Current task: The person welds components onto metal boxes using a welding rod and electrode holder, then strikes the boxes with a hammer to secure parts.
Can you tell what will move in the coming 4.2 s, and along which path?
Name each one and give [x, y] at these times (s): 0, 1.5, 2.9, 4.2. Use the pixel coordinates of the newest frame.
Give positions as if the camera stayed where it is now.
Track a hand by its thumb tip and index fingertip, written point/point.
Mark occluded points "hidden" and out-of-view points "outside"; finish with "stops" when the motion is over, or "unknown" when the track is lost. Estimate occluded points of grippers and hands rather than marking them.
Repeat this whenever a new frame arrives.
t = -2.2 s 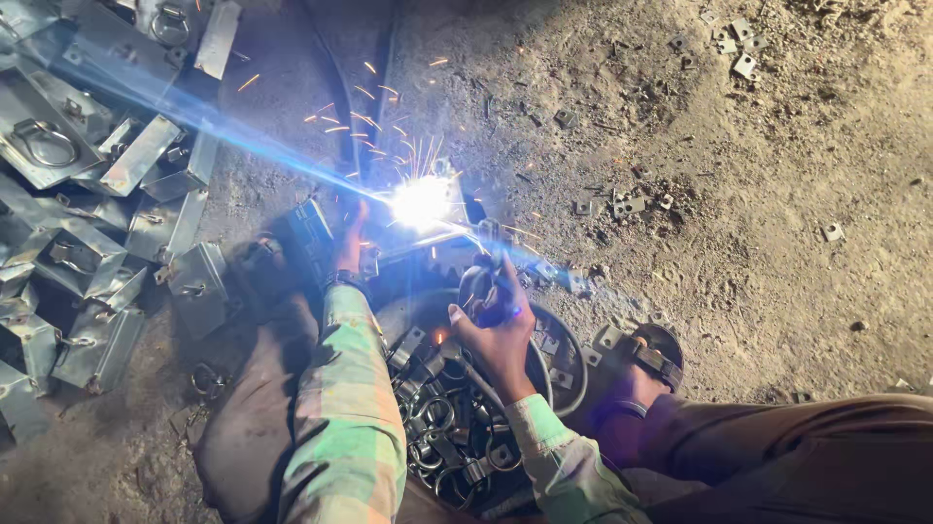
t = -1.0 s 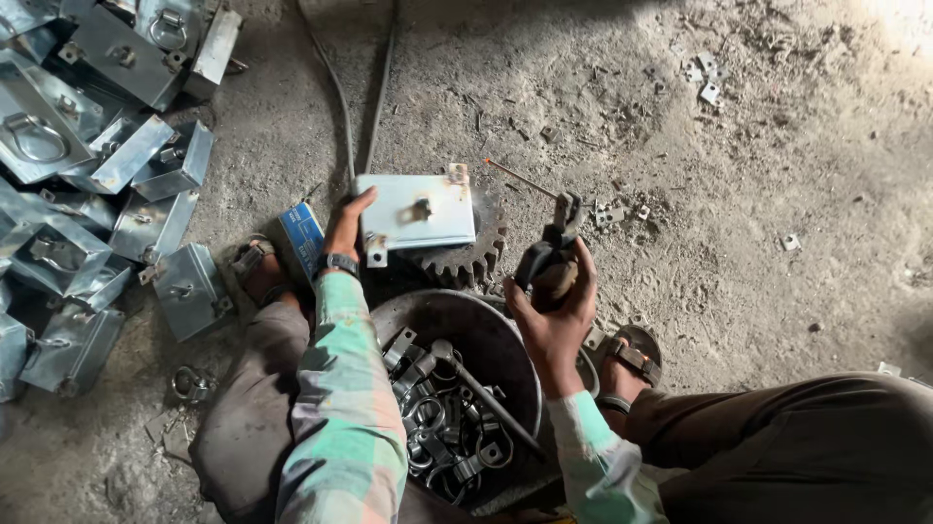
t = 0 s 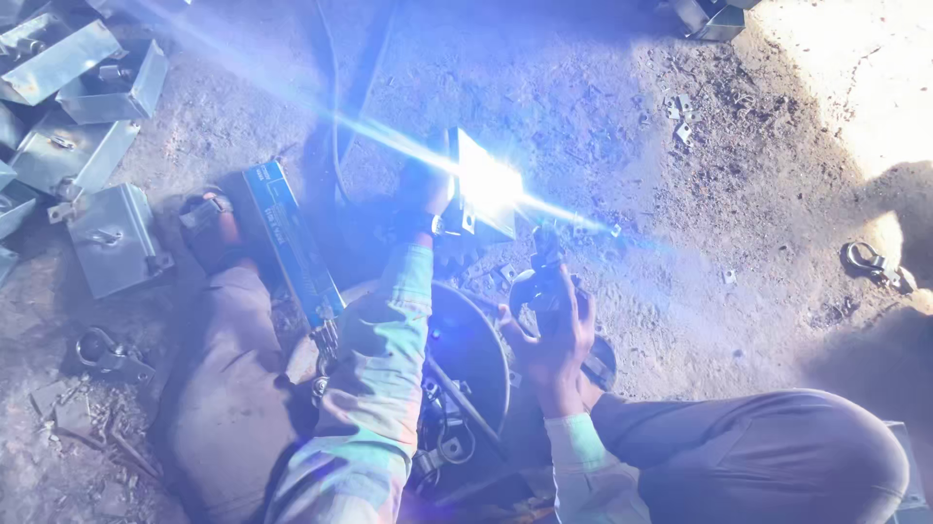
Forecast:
galvanized metal box with tabs: [484, 186] [485, 185] [453, 249] [186, 38]
black electrode holder with welding rod: [544, 277] [523, 273] [648, 228] [546, 312]
left hand: [442, 147]/[428, 151] [439, 165]/[437, 131] [439, 222]/[409, 221] [349, 241]/[336, 240]
right hand: [505, 307]/[559, 263] [486, 301]/[540, 253] [621, 240]/[687, 239] [577, 284]/[604, 285]

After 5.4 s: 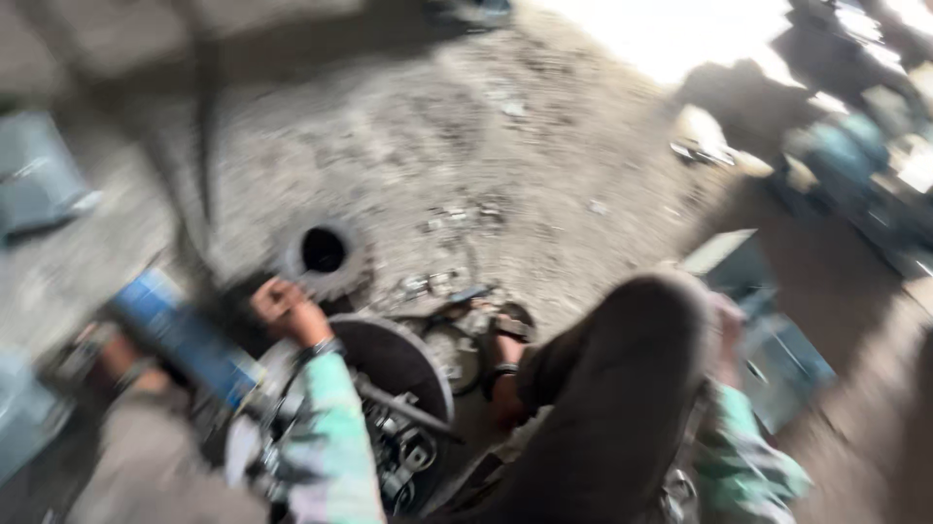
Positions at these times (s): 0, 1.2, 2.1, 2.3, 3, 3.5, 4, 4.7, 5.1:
galvanized metal box with tabs: [729, 271] [321, 239] stops
ball-peen hammer: [404, 409] [404, 409] [404, 409] [404, 409] [404, 409] [404, 409] [388, 391] [342, 248] [305, 237]
metal ring clamp: hidden hidden hidden [329, 281] [397, 237] [339, 207] [331, 228] [341, 220] [338, 213]
left hand: [276, 289]/[273, 287] [227, 312]/[217, 314] [177, 294]/[176, 290] [289, 256]/[318, 262] [389, 238]/[379, 234] [319, 185]/[326, 192] [306, 209]/[312, 220] [322, 203]/[313, 208] [322, 204]/[314, 207]
right hand: [709, 286]/[706, 287] [349, 284]/[337, 281] [347, 406]/[341, 398] [337, 284]/[340, 284] [403, 226]/[402, 230] [426, 279]/[424, 282] [425, 414]/[419, 383] [424, 291]/[432, 300] [396, 280]/[404, 282]

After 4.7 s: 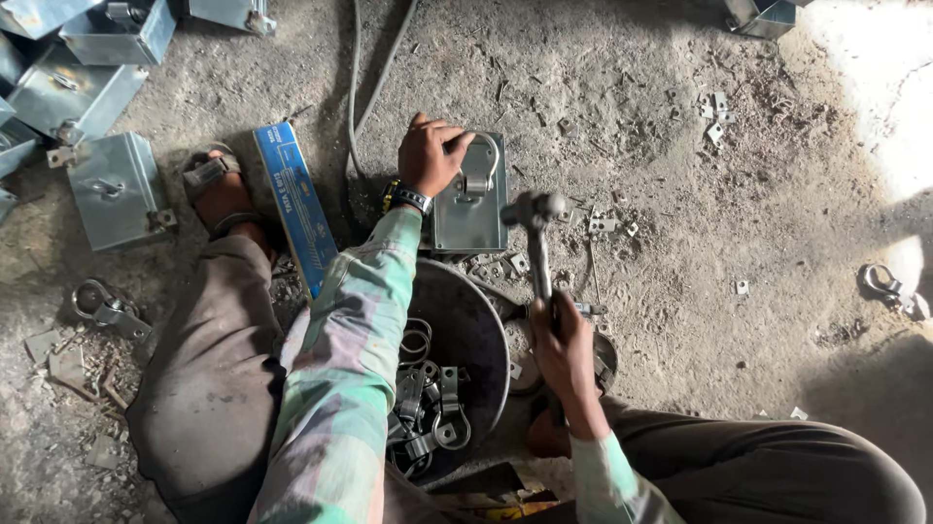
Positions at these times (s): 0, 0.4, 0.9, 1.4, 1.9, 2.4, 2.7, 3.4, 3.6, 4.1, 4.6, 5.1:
ball-peen hammer: [538, 255] [498, 210] [488, 215] [693, 347] [546, 195] [548, 211] [531, 218] [536, 203] [525, 198] [699, 276] [500, 200] [479, 203]
right hand: [535, 302]/[533, 310] [509, 268]/[513, 272] [507, 270]/[512, 278] [716, 338]/[684, 317] [581, 256]/[575, 261] [550, 264]/[544, 270] [529, 260]/[528, 274] [533, 257]/[531, 272] [528, 257]/[529, 273] [728, 309]/[734, 295] [537, 265]/[530, 272] [507, 257]/[510, 263]

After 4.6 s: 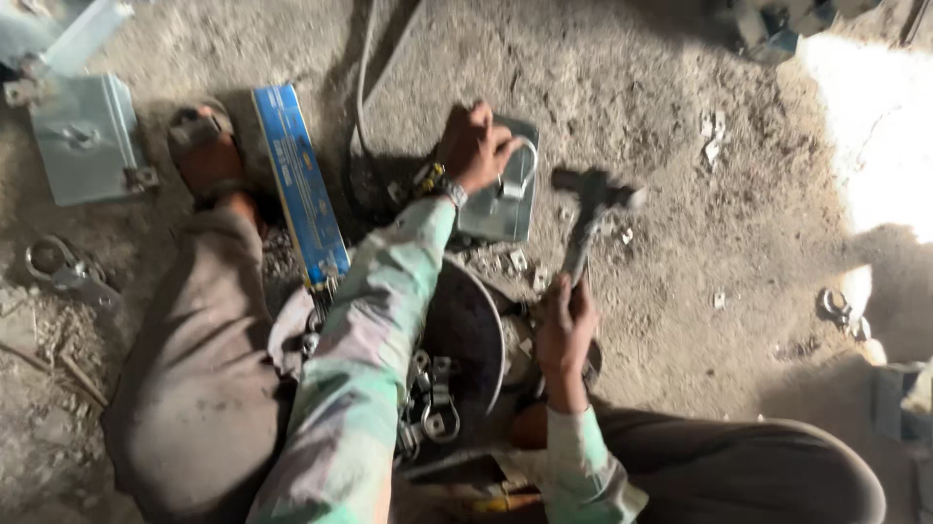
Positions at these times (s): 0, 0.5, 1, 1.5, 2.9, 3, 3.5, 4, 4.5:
galvanized metal box with tabs: [496, 186] [496, 186] [499, 190] [491, 185] [492, 274] [498, 272] [445, 250] [425, 172] [436, 173]
ball-peen hammer: [583, 233] [554, 236] [524, 239] [531, 235] [609, 279] [611, 279] [562, 259] [546, 241] [611, 288]
left hand: [520, 153]/[501, 153] [515, 150]/[500, 148] [496, 158]/[506, 111] [479, 143]/[498, 98] [483, 251]/[435, 183] [484, 239]/[441, 170] [451, 217]/[383, 141] [453, 123]/[416, 28] [459, 137]/[419, 50]
right hand: [561, 285]/[551, 290] [536, 275]/[534, 280] [515, 276]/[513, 293] [522, 273]/[517, 290] [525, 262]/[543, 277] [526, 263]/[544, 274] [483, 247]/[497, 258] [525, 264]/[506, 273] [554, 310]/[542, 296]

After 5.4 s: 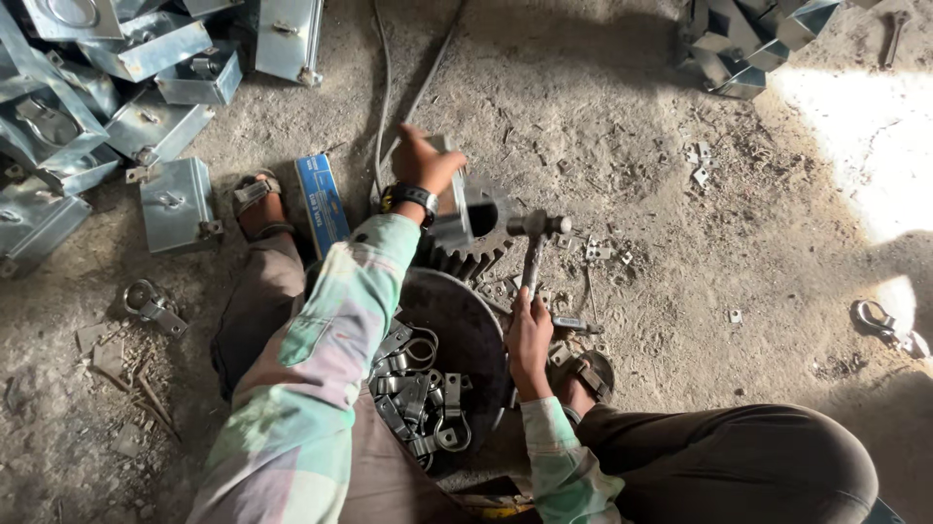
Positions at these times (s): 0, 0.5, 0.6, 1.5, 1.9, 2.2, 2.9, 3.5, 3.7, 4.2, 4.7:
galvanized metal box with tabs: [446, 196] [486, 193] [491, 207] [508, 224] [493, 235] [475, 213] [473, 191] [476, 187] [478, 188] stops
black electrode holder with welding rod: [566, 323] [566, 323] [566, 323] [565, 335] [568, 346] [571, 324] [570, 242] [561, 230] stops
ball-peen hammer: [531, 262] [470, 334] [465, 341] [424, 410] stops
left hand: [460, 154]/[412, 127] [465, 187]/[423, 200] [475, 204]/[436, 215] [485, 224]/[499, 192] [491, 215]/[495, 218] [474, 191]/[475, 191] [467, 174]/[469, 174] [469, 171]/[469, 171] [468, 171]/[468, 171] [458, 172]/[460, 166] [458, 177]/[458, 174]
right hand: [527, 293]/[513, 305] [459, 342]/[454, 353] [445, 364]/[427, 364] [549, 319]/[548, 319] [570, 325]/[558, 329] [578, 311]/[573, 314] [515, 265]/[559, 263] [501, 267]/[546, 255] stops

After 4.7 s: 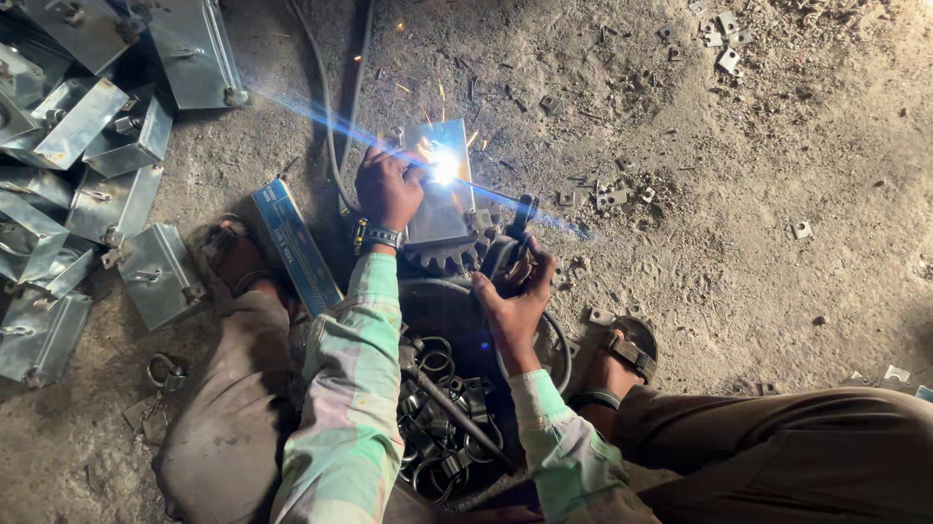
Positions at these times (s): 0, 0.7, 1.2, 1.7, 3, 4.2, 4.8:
galvanized metal box with tabs: [437, 183] [439, 183] [434, 186] [436, 192] [423, 196] stops
black electrode holder with welding rod: [506, 250] [505, 253] [551, 251] [565, 254] [504, 263] [492, 245] [486, 238]
left hand: [416, 168]/[414, 164] [422, 168]/[417, 168] [415, 168]/[416, 168] [432, 177]/[375, 149] [391, 246]/[351, 168] [369, 246]/[360, 171] [391, 245]/[358, 165]
right hand: [477, 274]/[527, 241] [474, 281]/[523, 247] [517, 266]/[576, 247] [532, 265]/[592, 251] [475, 290]/[527, 260] [469, 268]/[502, 234] [461, 271]/[504, 227]

